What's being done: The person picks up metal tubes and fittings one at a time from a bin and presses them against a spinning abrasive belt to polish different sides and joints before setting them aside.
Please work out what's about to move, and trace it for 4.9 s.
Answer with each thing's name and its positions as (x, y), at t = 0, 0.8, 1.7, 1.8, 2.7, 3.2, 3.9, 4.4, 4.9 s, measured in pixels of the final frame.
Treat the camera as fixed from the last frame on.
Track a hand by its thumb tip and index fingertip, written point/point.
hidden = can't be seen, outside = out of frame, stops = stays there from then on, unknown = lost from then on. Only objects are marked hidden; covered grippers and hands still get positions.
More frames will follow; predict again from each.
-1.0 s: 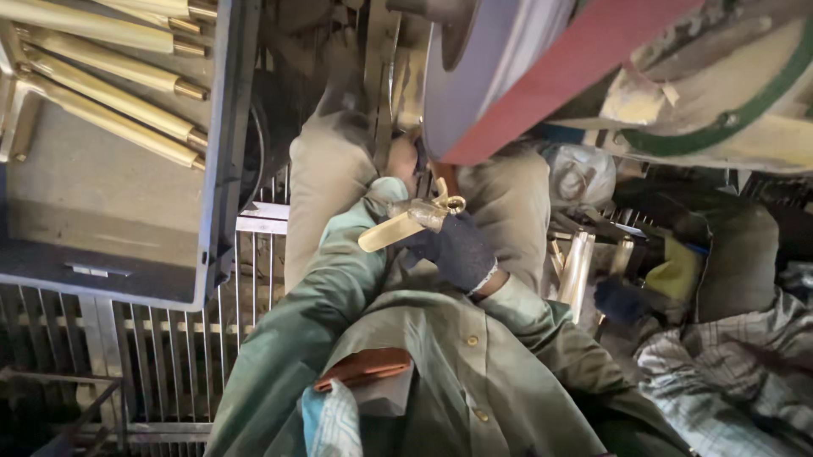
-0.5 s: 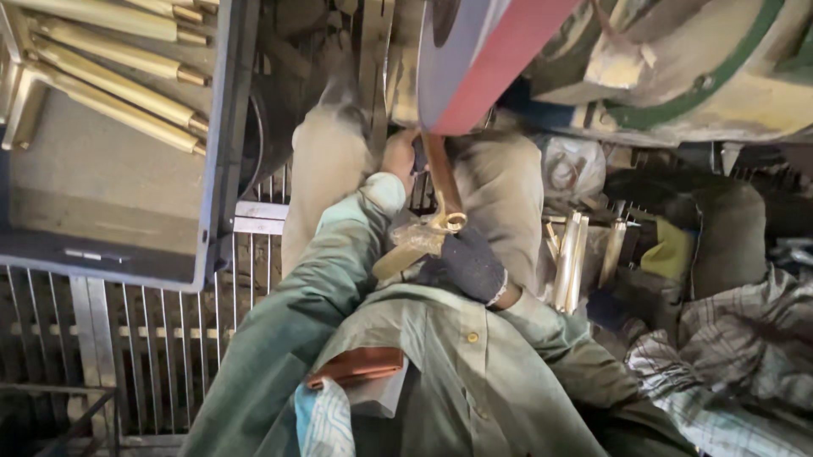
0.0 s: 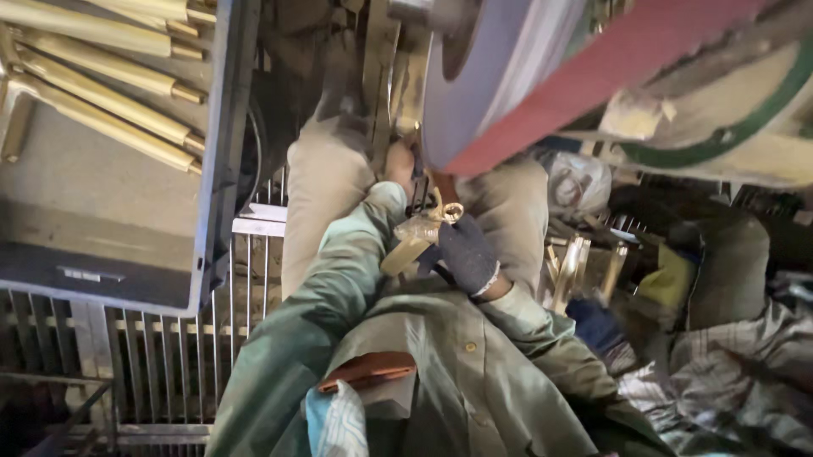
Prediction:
L-shaped brass tube handle: (445, 188) (450, 178) (451, 183) (449, 179) (467, 191) (505, 242) (515, 225) (505, 177) (504, 172)
small dark cloth pad: (419, 171) (423, 151) (425, 151) (423, 153) (425, 158) (411, 208) (398, 185) (400, 159) (409, 157)
left hand: (415, 132)/(427, 136) (419, 122)/(432, 129) (419, 118)/(434, 125) (417, 121)/(427, 131) (414, 126)/(431, 136) (388, 169)/(429, 160) (400, 148)/(416, 152) (400, 122)/(405, 121) (405, 118)/(407, 119)
right hand: (435, 223)/(413, 226) (437, 243)/(433, 240) (445, 252)/(443, 247) (446, 248)/(439, 244) (493, 276)/(495, 245) (549, 283)/(571, 255) (554, 244)/(560, 227) (565, 182)/(570, 154) (553, 201)/(547, 182)

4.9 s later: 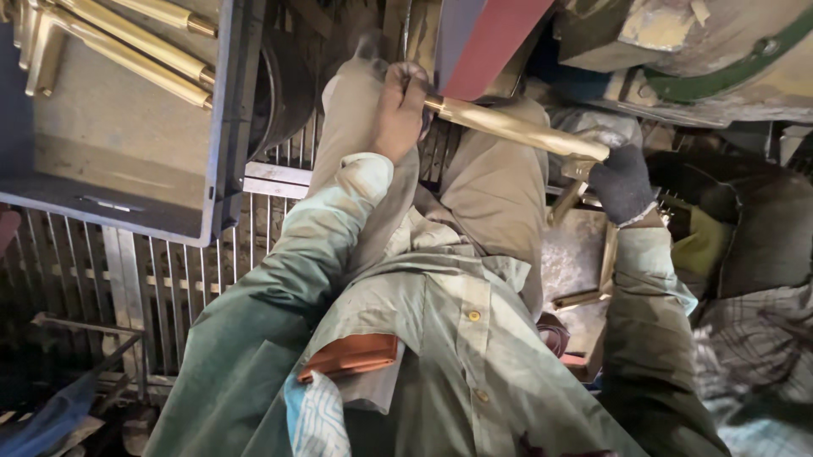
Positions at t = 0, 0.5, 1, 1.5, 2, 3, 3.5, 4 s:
L-shaped brass tube handle: (521, 129) (525, 133) (527, 176) (592, 191) (600, 232) (601, 235) (606, 252) (606, 252)
small dark cloth pad: (424, 119) (426, 124) (426, 142) (386, 129) (390, 136) (387, 117) (372, 106) (295, 97)
left hand: (420, 78)/(423, 79) (423, 76)/(426, 87) (422, 95)/(434, 104) (375, 95)/(387, 110) (392, 100)/(398, 116) (410, 127)/(410, 107) (400, 114)/(392, 93) (313, 79)/(312, 76)
right hand: (578, 165)/(572, 144) (625, 167)/(598, 156) (623, 206)/(603, 199) (670, 252)/(650, 230) (635, 276)/(627, 261) (593, 239)/(597, 232) (510, 209)/(515, 182) (522, 204)/(523, 185)

